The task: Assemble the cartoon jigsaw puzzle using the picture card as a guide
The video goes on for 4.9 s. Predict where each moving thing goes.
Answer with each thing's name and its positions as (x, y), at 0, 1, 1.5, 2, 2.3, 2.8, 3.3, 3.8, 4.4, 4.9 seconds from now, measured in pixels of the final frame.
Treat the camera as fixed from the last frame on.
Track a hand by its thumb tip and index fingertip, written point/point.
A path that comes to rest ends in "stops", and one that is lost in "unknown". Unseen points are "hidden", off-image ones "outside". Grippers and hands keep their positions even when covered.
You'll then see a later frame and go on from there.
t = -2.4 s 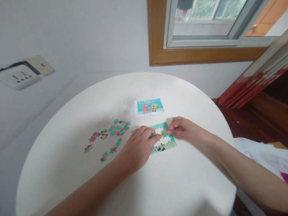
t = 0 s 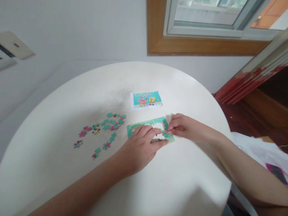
left hand: (157, 147)/(168, 142) (158, 147)/(169, 144) (158, 148)/(169, 144) (159, 147)/(169, 144) (160, 148)/(169, 144) (160, 148)/(169, 144) (161, 147)/(169, 143) (161, 147)/(168, 144) (100, 118)/(108, 115) (77, 129)/(83, 129)
right hand: (169, 132)/(170, 137) (172, 134)/(170, 138) (173, 133)/(169, 137) (174, 132)/(167, 132) (175, 133)/(168, 135) (174, 133)/(170, 138) stops

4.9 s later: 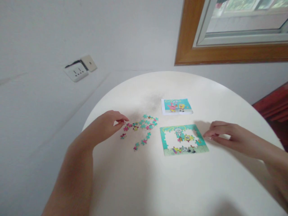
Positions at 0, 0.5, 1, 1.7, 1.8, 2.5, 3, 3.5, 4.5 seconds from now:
turquoise jigsaw piece with yellow and dark markings: (150, 118) (150, 118) (150, 118) (148, 117) (148, 117) (157, 118) (167, 120) (192, 138) (196, 144)
left hand: (125, 122)/(127, 123) (135, 127)/(138, 129) (137, 123)/(142, 118) (148, 119)/(148, 116) (147, 119)/(148, 117) (149, 117)/(148, 117) (164, 121)/(162, 123) (191, 148)/(194, 148) (190, 145)/(192, 153)
right hand: (209, 138)/(204, 141) (207, 136)/(204, 140) (207, 137)/(202, 139) (207, 137)/(202, 140) (208, 137)/(202, 140) (206, 136)/(201, 140) (203, 135)/(197, 139) (197, 135)/(201, 149) (199, 142)/(198, 147)

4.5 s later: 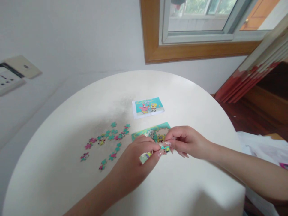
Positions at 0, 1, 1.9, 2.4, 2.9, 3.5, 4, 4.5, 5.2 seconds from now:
turquoise jigsaw piece with yellow and dark markings: (165, 148) (168, 132) (164, 135) (162, 138) (161, 139) (165, 139) (166, 139) (163, 140) (160, 141)
left hand: (159, 150)/(162, 159) (142, 144)/(147, 142) (146, 153)/(153, 152) (154, 164)/(164, 159) (152, 164)/(164, 158) stops
right hand: (165, 145)/(167, 149) (169, 128)/(171, 134) (165, 135)/(166, 138) (163, 138)/(164, 140) (162, 139)/(164, 140) (165, 137)/(165, 137) (167, 136)/(167, 138) (164, 139)/(165, 140) (160, 142)/(162, 141)

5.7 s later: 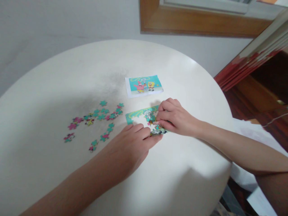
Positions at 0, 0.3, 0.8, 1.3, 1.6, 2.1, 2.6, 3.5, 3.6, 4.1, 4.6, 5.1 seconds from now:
left hand: (150, 145)/(161, 138) (150, 145)/(161, 138) (150, 145)/(161, 138) (149, 145)/(160, 138) (149, 145)/(161, 138) (149, 145)/(161, 138) (148, 145)/(160, 138) (142, 130)/(147, 123) (145, 134)/(149, 119) (149, 140)/(149, 113) (149, 140)/(150, 114) (144, 140)/(150, 122)
right hand: (157, 123)/(158, 122) (156, 124)/(158, 122) (157, 126)/(159, 123) (158, 124)/(160, 120) (163, 122)/(160, 121) (160, 125)/(158, 122) (163, 127)/(159, 126) (166, 121)/(160, 117) (166, 122)/(159, 117) (163, 123)/(158, 117) (164, 121)/(159, 116) (165, 120)/(159, 116)

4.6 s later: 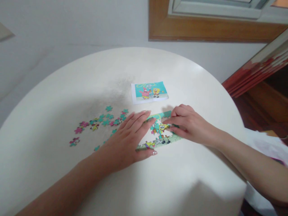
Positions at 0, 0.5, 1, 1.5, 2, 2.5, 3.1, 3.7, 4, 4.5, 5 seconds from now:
left hand: (152, 149)/(155, 122) (148, 149)/(155, 130) (149, 150)/(155, 131) (149, 149)/(155, 131) (149, 150)/(155, 131) (149, 150)/(154, 131) (149, 149)/(155, 131) (151, 151)/(157, 135) (151, 151)/(158, 135) (151, 151)/(158, 134) (150, 150)/(156, 125)
right hand: (169, 130)/(164, 124) (170, 129)/(164, 124) (171, 136)/(165, 136) (172, 136)/(165, 135) (171, 135)/(164, 135) (171, 140)/(158, 138) (172, 139)/(161, 140) (172, 140)/(159, 139) (174, 135)/(164, 138) (174, 132)/(163, 134) (180, 120)/(169, 115)

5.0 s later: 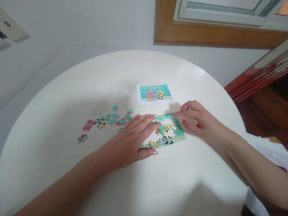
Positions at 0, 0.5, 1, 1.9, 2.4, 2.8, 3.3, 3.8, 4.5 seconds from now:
left hand: (154, 150)/(160, 126) (154, 150)/(159, 124) (154, 152)/(159, 125) (132, 126)/(138, 117) (85, 128)/(92, 129) (89, 129)/(95, 128) (101, 128)/(102, 127) (102, 128)/(99, 127) (99, 129)/(100, 129)
right hand: (183, 121)/(172, 117) (183, 146)/(173, 110) (180, 143)/(170, 113) (181, 127)/(173, 109) (181, 126)/(172, 111) (181, 126)/(173, 112) (181, 126)/(173, 113) stops

